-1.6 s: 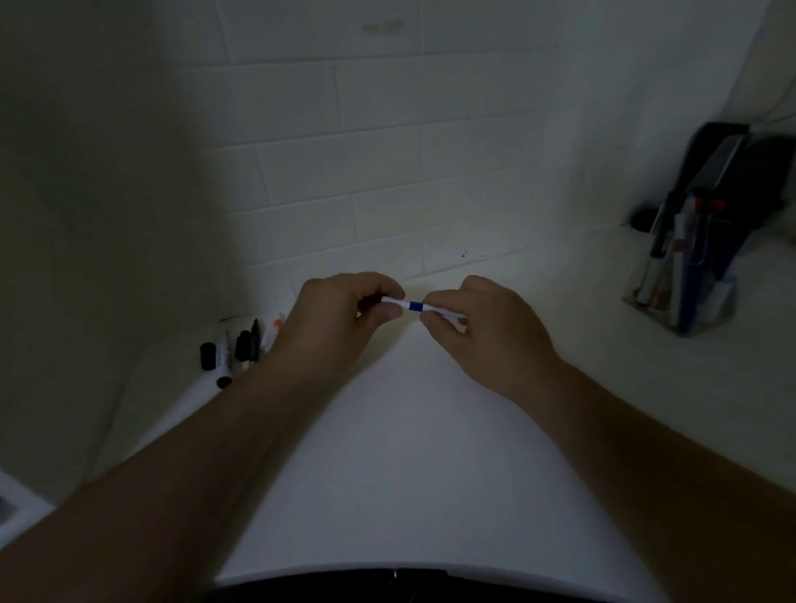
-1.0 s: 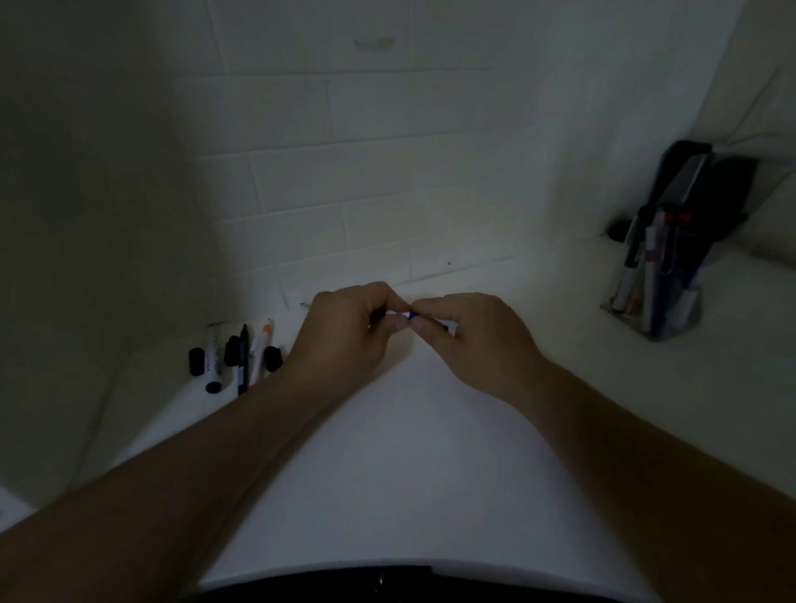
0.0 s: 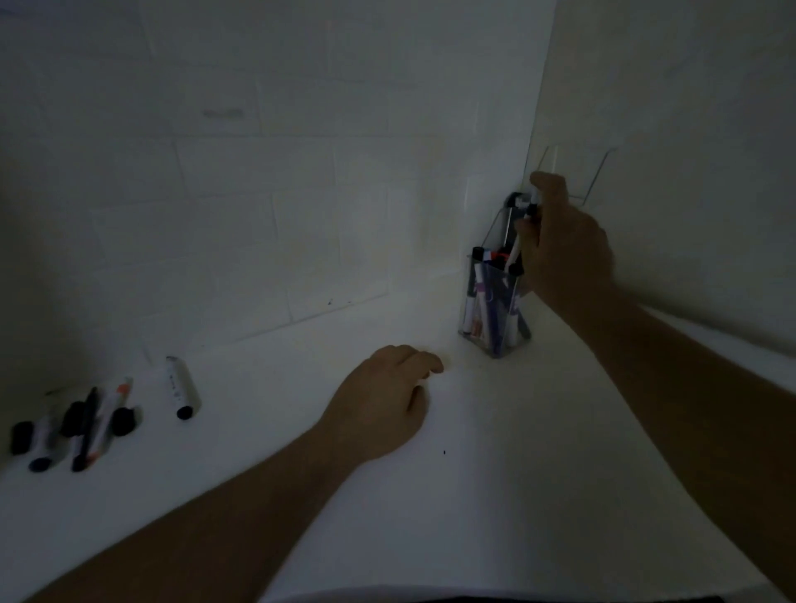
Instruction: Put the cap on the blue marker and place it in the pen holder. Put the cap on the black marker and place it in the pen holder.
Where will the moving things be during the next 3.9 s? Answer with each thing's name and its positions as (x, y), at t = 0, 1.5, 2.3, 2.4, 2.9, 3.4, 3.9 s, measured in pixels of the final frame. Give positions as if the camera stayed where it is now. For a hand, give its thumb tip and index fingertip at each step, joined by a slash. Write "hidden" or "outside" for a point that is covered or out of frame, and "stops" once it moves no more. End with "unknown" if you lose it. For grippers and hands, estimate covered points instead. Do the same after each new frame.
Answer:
white marker with blue band: (515, 251) (400, 317) stops
dark blue marker cap: (531, 214) (404, 282) stops
white-barreled black marker: (179, 388) (167, 398) (264, 359) (268, 354) (272, 344) (268, 355) (261, 365)
black marker cap: (122, 421) (122, 421) (179, 372) (185, 364) (178, 349) (201, 347) (224, 364)
left hand: (414, 386)/(437, 366) (103, 382)/(137, 372) (178, 383)/(185, 372) (188, 369)/(203, 348) (192, 354)/(174, 344) (202, 358)/(204, 341) (225, 368)/(235, 356)
right hand: (522, 219)/(530, 180) (161, 415)/(155, 392) (259, 364)/(268, 348) (263, 356)/(266, 332) (272, 352)/(260, 336) (254, 356)/(247, 347) (243, 361)/(244, 365)

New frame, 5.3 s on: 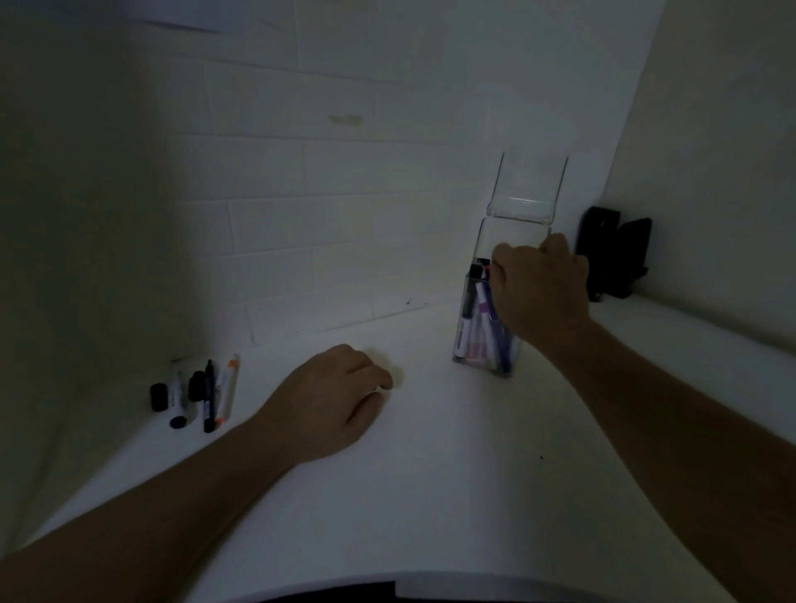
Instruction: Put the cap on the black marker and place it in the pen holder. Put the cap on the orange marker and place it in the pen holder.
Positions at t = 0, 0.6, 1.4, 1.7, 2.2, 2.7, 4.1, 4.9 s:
white and orange marker: (226, 390) (226, 390) (224, 386) (300, 366) (379, 347) (369, 349) (494, 231) hidden
translucent white marker cap: hidden hidden hidden hidden hidden (306, 331) (456, 207) hidden
left hand: (379, 392)/(386, 384) (373, 396)/(386, 394) (172, 352)/(212, 331) (222, 361)/(231, 352) (258, 345)/(282, 335) (293, 327)/(305, 331) (382, 382)/(384, 360) (403, 416)/(416, 412)
right hand: (501, 266)/(512, 278) (469, 286)/(473, 260) (219, 389)/(230, 396) (317, 367)/(312, 361) (373, 354)/(368, 320) (355, 340)/(342, 332) (457, 211)/(451, 211) (504, 280)/(513, 293)

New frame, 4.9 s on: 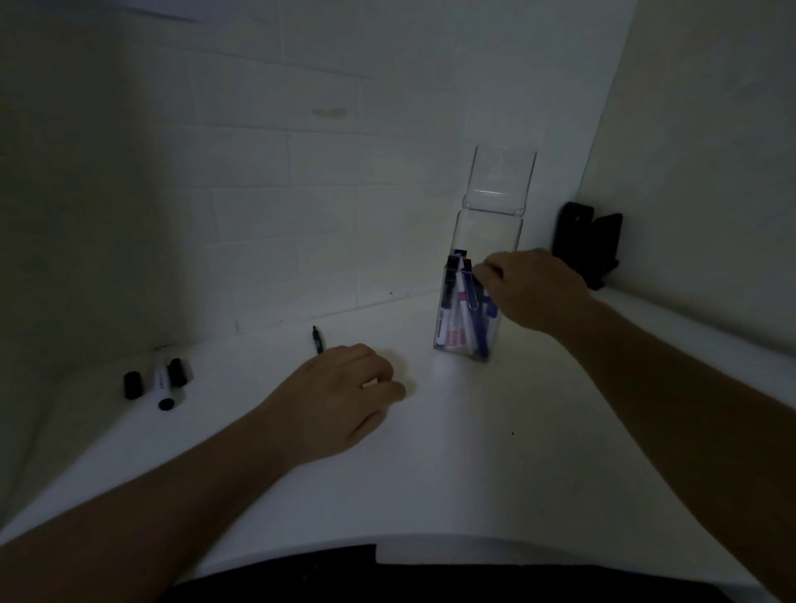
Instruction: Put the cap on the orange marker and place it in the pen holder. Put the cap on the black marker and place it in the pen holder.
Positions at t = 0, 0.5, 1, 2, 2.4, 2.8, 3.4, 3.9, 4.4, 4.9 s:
slim all-black marker: (318, 342) (318, 342) (338, 336) (368, 323) (364, 323) (359, 327) (349, 336) (354, 337) (350, 321) (483, 231)
black cap with clip: (177, 372) (177, 372) (193, 365) (320, 316) (303, 320) (296, 322) (300, 314) (327, 324) (328, 305) (498, 189)
left hand: (384, 396)/(396, 392) (221, 302)/(253, 296) (188, 387)/(213, 367) (310, 327)/(324, 312) (301, 319)/(305, 309) (283, 318)/(311, 309) (295, 313)/(303, 310) (323, 330)/(331, 330) (330, 307)/(342, 299) (386, 384)/(389, 384)
right hand: (481, 268)/(490, 281) (293, 365)/(298, 358) (349, 353)/(332, 331) (358, 320)/(352, 318) (357, 322)/(349, 317) (352, 328)/(342, 320) (342, 338)/(330, 330) (336, 337)/(333, 340) (341, 323)/(327, 319) (494, 206)/(502, 185)

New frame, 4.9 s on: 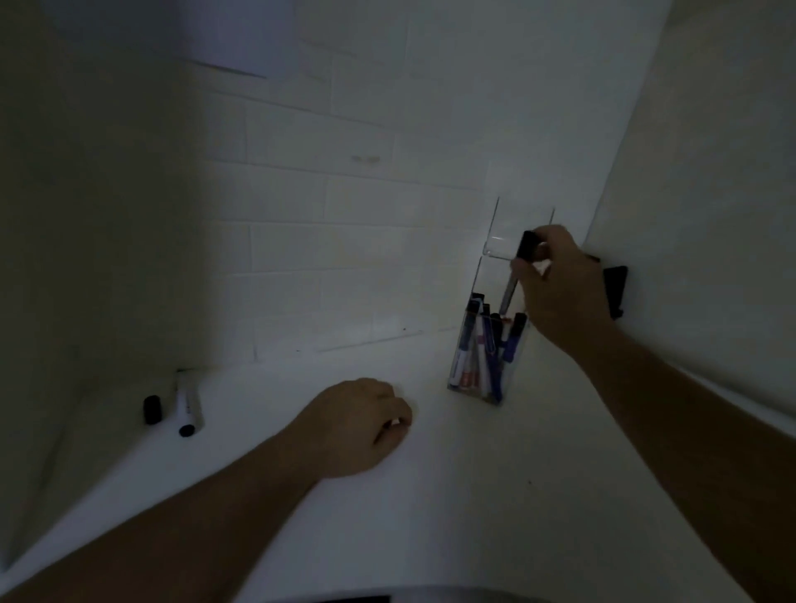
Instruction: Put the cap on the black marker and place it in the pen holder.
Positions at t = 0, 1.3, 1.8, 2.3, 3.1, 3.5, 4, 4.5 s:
white-barreled black marker: (184, 405) (243, 397) (404, 359) (412, 362) (406, 381) (409, 368) (524, 277) hidden
black marker cap: (152, 409) hidden (286, 357) (361, 354) (377, 371) (385, 354) (532, 242) hidden
left hand: (406, 424)/(407, 423) (153, 392)/(158, 354) (292, 361)/(301, 347) (353, 357)/(366, 351) (378, 379)/(383, 365) (396, 365)/(385, 338) (418, 412)/(414, 403) (419, 410)/(417, 401)
right hand: (519, 258)/(527, 240) (256, 395)/(253, 391) (406, 357)/(407, 359) (411, 360)/(404, 346) (397, 376)/(394, 388) (403, 364)/(387, 370) (526, 262)/(533, 230) (496, 291)/(523, 321)

